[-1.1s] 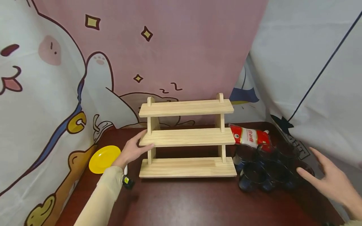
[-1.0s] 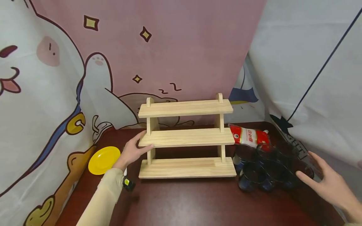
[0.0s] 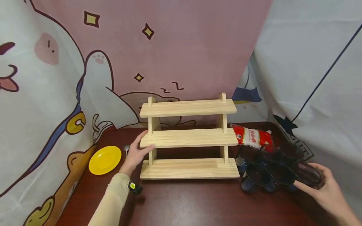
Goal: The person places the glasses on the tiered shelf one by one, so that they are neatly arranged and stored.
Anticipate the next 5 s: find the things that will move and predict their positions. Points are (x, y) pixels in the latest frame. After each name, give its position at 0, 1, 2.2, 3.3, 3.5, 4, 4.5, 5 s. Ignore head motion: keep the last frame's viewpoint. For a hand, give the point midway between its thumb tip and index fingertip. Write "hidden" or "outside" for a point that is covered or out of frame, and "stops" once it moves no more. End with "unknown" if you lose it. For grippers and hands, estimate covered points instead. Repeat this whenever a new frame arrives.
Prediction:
purple translucent glass: (305, 175) hidden (206, 115) (176, 97) stops

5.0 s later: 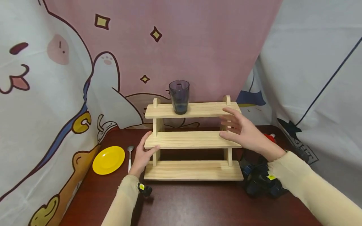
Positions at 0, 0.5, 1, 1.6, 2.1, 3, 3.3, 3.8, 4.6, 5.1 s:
purple translucent glass: hidden (283, 181) (283, 181) (283, 181) (284, 181) (295, 190) (308, 186) (313, 169) (261, 132) (234, 111)
right hand: (225, 120) (262, 140) (295, 162) (294, 176) (286, 178) (301, 183) (313, 180) (315, 163) (264, 128) (238, 106)

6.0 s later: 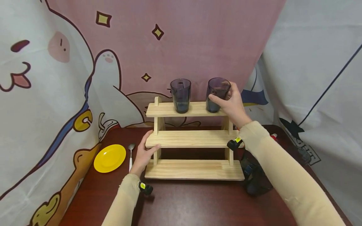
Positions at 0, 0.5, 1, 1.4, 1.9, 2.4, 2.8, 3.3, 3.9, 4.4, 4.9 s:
right hand: (220, 88) (216, 87) (218, 88) (227, 93) (245, 103) (259, 123) (272, 145) (274, 169) (266, 177) (265, 179) (264, 182)

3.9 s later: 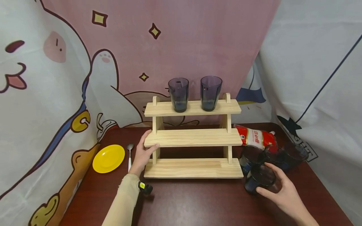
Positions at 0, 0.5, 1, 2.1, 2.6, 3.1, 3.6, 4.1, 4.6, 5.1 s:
smoky gray translucent glass: (260, 179) (261, 181) (261, 186) (228, 159) (206, 139) (190, 132) (184, 128) (181, 127) stops
right hand: (265, 174) (263, 176) (263, 179) (230, 151) (208, 132) (192, 124) (184, 122) (182, 120) (188, 124) (202, 136)

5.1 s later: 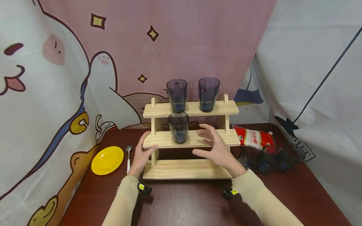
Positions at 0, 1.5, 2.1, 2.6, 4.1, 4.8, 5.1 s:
smoky gray translucent glass: (290, 158) (290, 158) (292, 157) (291, 157) (314, 157) (285, 144) (265, 139)
right hand: (201, 137) (310, 144) (300, 150) (293, 151) (318, 151) (289, 137) (270, 133)

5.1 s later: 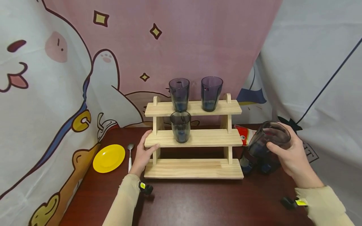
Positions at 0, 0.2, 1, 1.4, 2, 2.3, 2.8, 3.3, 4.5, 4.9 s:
smoky gray translucent glass: (269, 140) (257, 136) (227, 129) (217, 127) (212, 126) stops
dark translucent glass: (270, 163) (270, 163) (270, 163) (270, 163) (270, 163) (270, 163) (270, 163) (270, 163) (276, 161) (282, 167)
right hand: (273, 134) (261, 131) (230, 122) (219, 120) (215, 119) (220, 122) (250, 131) (279, 143) (279, 156) (288, 161)

